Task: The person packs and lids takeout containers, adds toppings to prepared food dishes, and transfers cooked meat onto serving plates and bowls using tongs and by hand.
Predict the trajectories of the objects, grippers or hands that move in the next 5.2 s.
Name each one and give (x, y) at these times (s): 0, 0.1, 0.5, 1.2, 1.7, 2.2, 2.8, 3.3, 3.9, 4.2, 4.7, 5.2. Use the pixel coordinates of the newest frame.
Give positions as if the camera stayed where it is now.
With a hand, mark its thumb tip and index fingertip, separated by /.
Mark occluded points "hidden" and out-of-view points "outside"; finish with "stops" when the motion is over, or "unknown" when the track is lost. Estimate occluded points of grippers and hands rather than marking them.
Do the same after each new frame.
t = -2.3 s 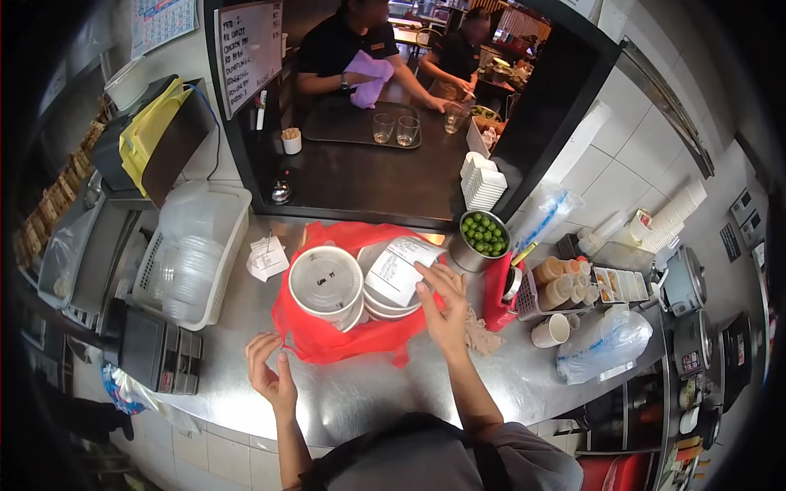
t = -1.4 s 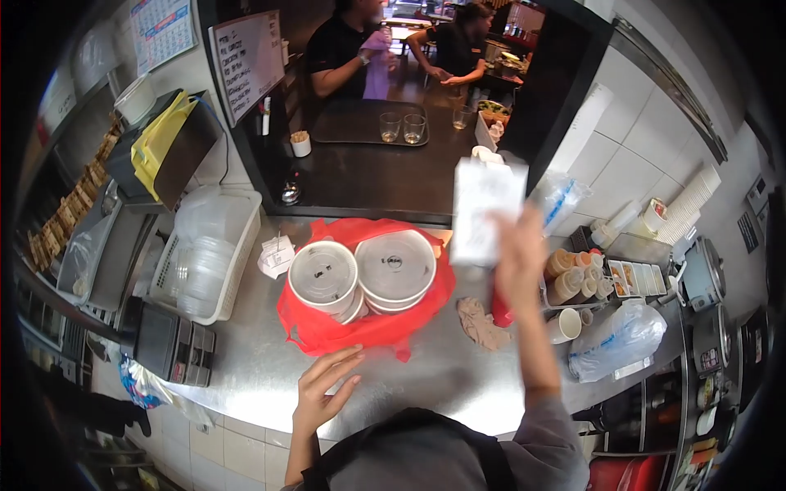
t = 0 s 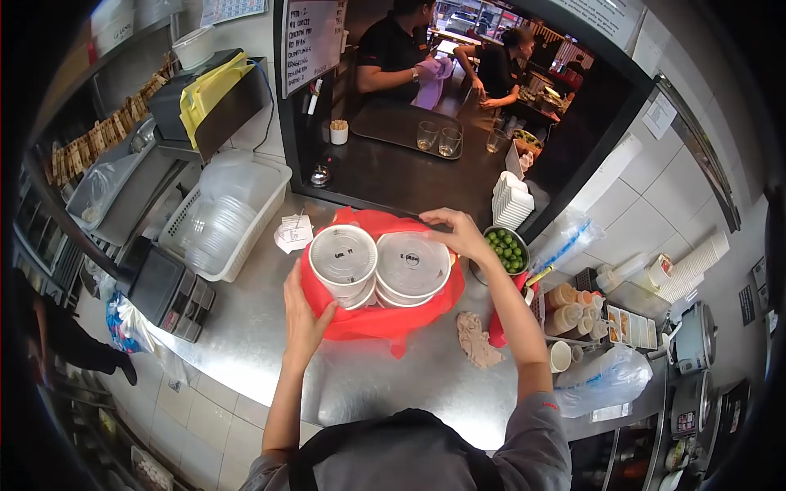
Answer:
red plastic bag: (372, 319) (371, 320) (370, 316) (371, 326) (368, 327) (356, 330) (375, 329) (376, 320) (372, 329) stops
white paper bowl of roast chicken: (411, 266) (411, 266) (411, 266) (411, 266) (411, 266) (411, 269) (418, 278) (356, 364) (309, 370) (344, 380) (351, 406) (350, 406)
clear round plastic lid: (411, 261) (411, 261) (411, 261) (411, 261) (411, 261) (412, 261) (417, 272) (355, 363) (307, 369) (345, 380) (351, 405) (350, 406)
clear tape strip with handwriting: (409, 258) (409, 258) (409, 258) (409, 258) (409, 258) (409, 258) (418, 272) (354, 363) (306, 368) (341, 380) (348, 406) (346, 406)
left hand: (331, 302)/(301, 264) (323, 308)/(305, 270) (299, 313)/(298, 277) (312, 321)/(308, 302) (316, 337)/(309, 320) (399, 299)/(392, 299) (408, 312)/(400, 306) (331, 391)/(338, 369) (288, 351)/(289, 347) (320, 362)/(327, 361) (340, 381)/(347, 378) (338, 381)/(345, 378)
right hand: (427, 234)/(425, 219) (425, 224)/(425, 221) (429, 235)/(429, 235) (460, 277)/(459, 272) (444, 298)/(443, 291) (425, 320)/(435, 304) (426, 319)/(436, 304) (428, 321)/(436, 306) (368, 362)/(360, 356) (376, 355)/(357, 353) (383, 369)/(377, 387) (371, 373)/(352, 373)

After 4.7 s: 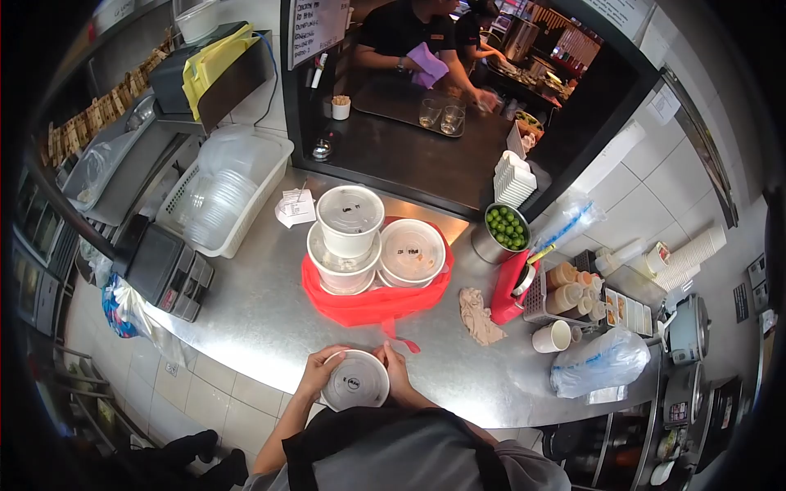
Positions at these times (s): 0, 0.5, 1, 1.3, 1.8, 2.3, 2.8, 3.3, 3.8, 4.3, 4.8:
white paper bowl of roast chicken: (355, 382) (353, 382) (332, 346) (337, 354) (342, 363) (343, 362) (330, 336) (305, 343) (279, 315) stops
clear round plastic lid: (355, 382) (353, 382) (332, 346) (336, 354) (341, 363) (343, 362) (330, 336) (291, 346) (278, 315) stops
clear tape strip with handwriting: (351, 382) (350, 382) (328, 347) (333, 355) (337, 363) (340, 363) (356, 366) (371, 369) (401, 355) (384, 374) (338, 383)
left hand: (344, 356)/(351, 353) (342, 356)/(348, 353) (301, 332)/(304, 327) (310, 333)/(315, 330) (319, 338)/(325, 335) (321, 340)/(324, 336) (296, 335)/(297, 337) (265, 340)/(272, 337) (283, 322)/(256, 301) (374, 384)/(375, 374) (329, 393)/(323, 390)
right hand: (387, 344)/(381, 362) (376, 348)/(356, 348) (372, 339)/(358, 333) (372, 331)/(360, 332) (375, 321)/(374, 346) (363, 327)/(369, 343) (304, 420)/(322, 416) (390, 377)/(404, 377) (411, 369)/(416, 367) (392, 386)/(392, 375) (362, 381)/(361, 377)

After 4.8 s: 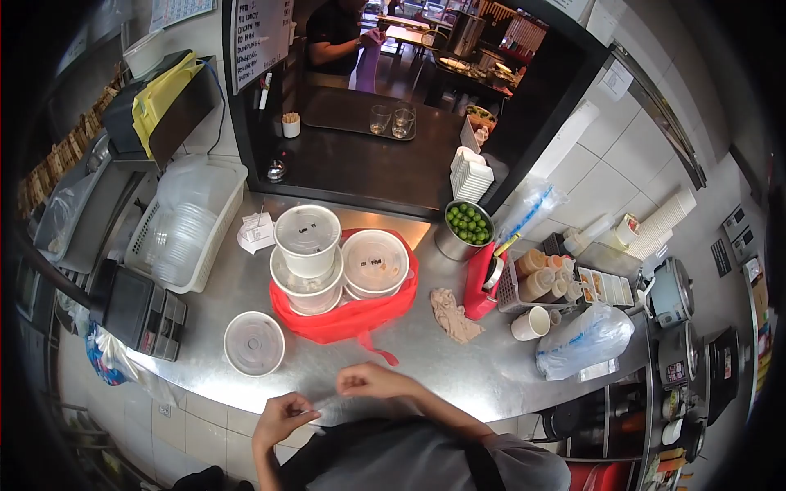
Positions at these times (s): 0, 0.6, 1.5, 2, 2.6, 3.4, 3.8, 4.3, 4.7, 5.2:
white paper bowl of roast chicken: (254, 344) (254, 344) (295, 377) (280, 382) (295, 378) (294, 380) (285, 376) (252, 402) outside outside
clear round plastic lid: (253, 344) (253, 344) (294, 378) (278, 384) (288, 383) (283, 389) (261, 398) (267, 401) (253, 411) outside
clear tape strip with handwriting: (322, 403) (269, 429) hidden hidden hidden hidden hidden hidden hidden hidden
left hand: (315, 414)/(309, 412) (278, 430)/(277, 428) (269, 366)/(270, 357) (242, 372)/(255, 363) (261, 380)/(264, 372) (257, 375)/(263, 373) (249, 370)/(254, 371) (249, 430)/(254, 435) outside outside
right hand: (345, 397)/(343, 393) (313, 404)/(311, 390) (288, 343)/(291, 342) (252, 339)/(264, 342) (256, 342)/(275, 343) (279, 352)/(284, 347) (264, 359)/(259, 353) (311, 364)/(306, 357) (286, 384)/(278, 378) unknown

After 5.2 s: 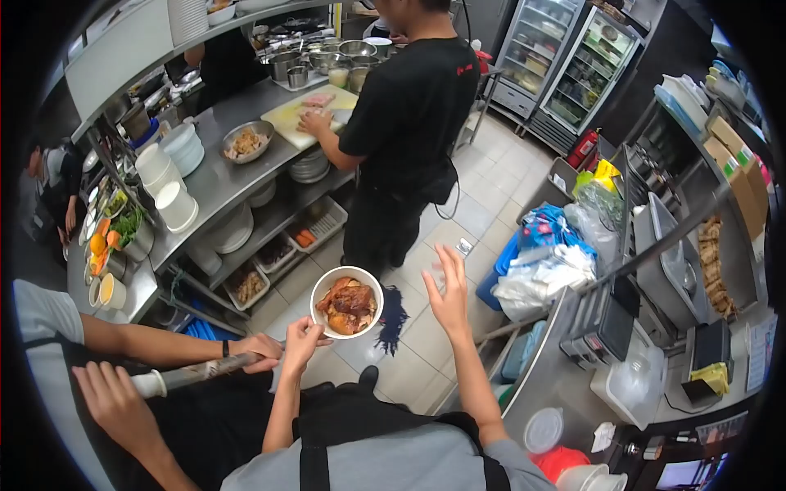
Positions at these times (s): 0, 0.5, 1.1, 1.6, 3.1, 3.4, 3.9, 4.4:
white paper bowl of roast chicken: (346, 302) (356, 246) (471, 200) (485, 141) (418, 103) (417, 111) (417, 105) (410, 85)
left hand: (321, 326)/(320, 332) (332, 282)/(333, 288) (442, 226)/(444, 230) (462, 160)/(463, 163) (427, 118)/(429, 118) (430, 122)/(432, 122) (430, 118)/(433, 117) (423, 103)/(423, 104)
right hand: (427, 273)/(439, 245) (385, 135)/(412, 97) (435, 133)/(440, 94) (487, 113)/(464, 100) (398, 138)/(394, 136) (399, 138)/(396, 137) (401, 131)/(398, 130) (433, 91)/(431, 91)

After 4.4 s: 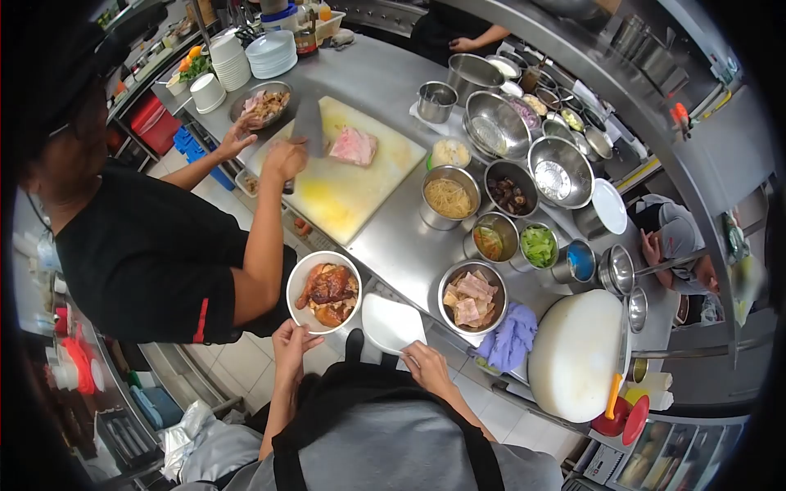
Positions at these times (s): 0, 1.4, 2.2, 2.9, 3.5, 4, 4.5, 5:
white paper bowl of roast chicken: (324, 292) (317, 210) hidden hidden hidden hidden hidden hidden
clear round plastic lid: hidden (97, 376) (97, 376) (97, 376) (99, 396) (104, 413) stops
white square plate: (393, 324) (379, 264) hidden hidden hidden hidden hidden hidden
white paper bowl of orange food: hidden hidden (61, 358) (61, 358) (61, 358) (61, 358) (59, 358) (74, 344)
clear round plastic lid: hidden hidden (58, 357) (58, 357) (58, 357) (58, 357) (59, 360) (75, 345)
clear tape strip with handwriting: hidden hidden hidden hidden (56, 358) (56, 358) (59, 360) (74, 343)
left hand: (304, 327)/(309, 328) (343, 335)/(344, 334) (211, 399)/(210, 389) (110, 354)/(113, 357) (100, 391)/(98, 393) (81, 374)/(79, 378) (74, 348)/(73, 353) (74, 356)/(77, 358)
right hand: (405, 356)/(407, 352) (355, 369)/(348, 359) (180, 413)/(177, 411) (99, 310)/(100, 309) (67, 326)/(68, 328) (52, 341)/(54, 341) (54, 347)/(55, 348) (69, 339)/(68, 340)

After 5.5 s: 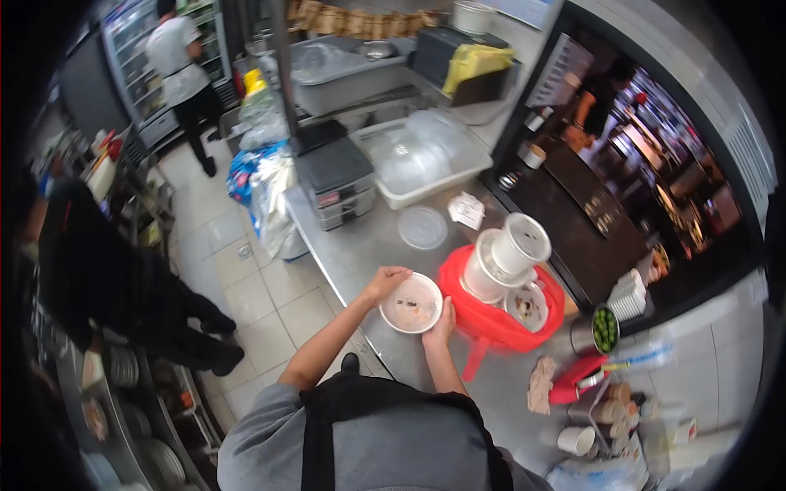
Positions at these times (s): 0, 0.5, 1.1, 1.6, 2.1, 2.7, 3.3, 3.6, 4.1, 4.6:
white paper bowl of orange food: (410, 303) (391, 301) (404, 273) (390, 260) (395, 270) (395, 285) (395, 285) (395, 285) (388, 288) (383, 294)
clear round plastic lid: (410, 302) (391, 300) (404, 272) (390, 259) (395, 269) (395, 284) (395, 284) (395, 284) (390, 285) (385, 288)
clear tape strip with handwriting: (408, 303) (389, 301) (390, 325) (413, 373) (425, 328) (422, 347) (378, 355) hidden hidden hidden
left hand: (411, 273)/(414, 276) (391, 273)/(393, 273) (382, 253)/(382, 254) (366, 244)/(366, 244) (373, 252)/(373, 253) (417, 350)/(422, 340) (375, 354)/(371, 355) (330, 318)/(333, 323) (374, 267)/(374, 264) (372, 267)/(372, 263)
right hand: (452, 300)/(441, 302) (429, 283)/(423, 304) (374, 355)/(392, 354) (419, 393)/(435, 395) (422, 352)/(432, 344) (426, 366)/(431, 363) (396, 353)/(407, 341) (419, 323)/(422, 321) (397, 260)/(401, 267) (374, 247)/(393, 260)

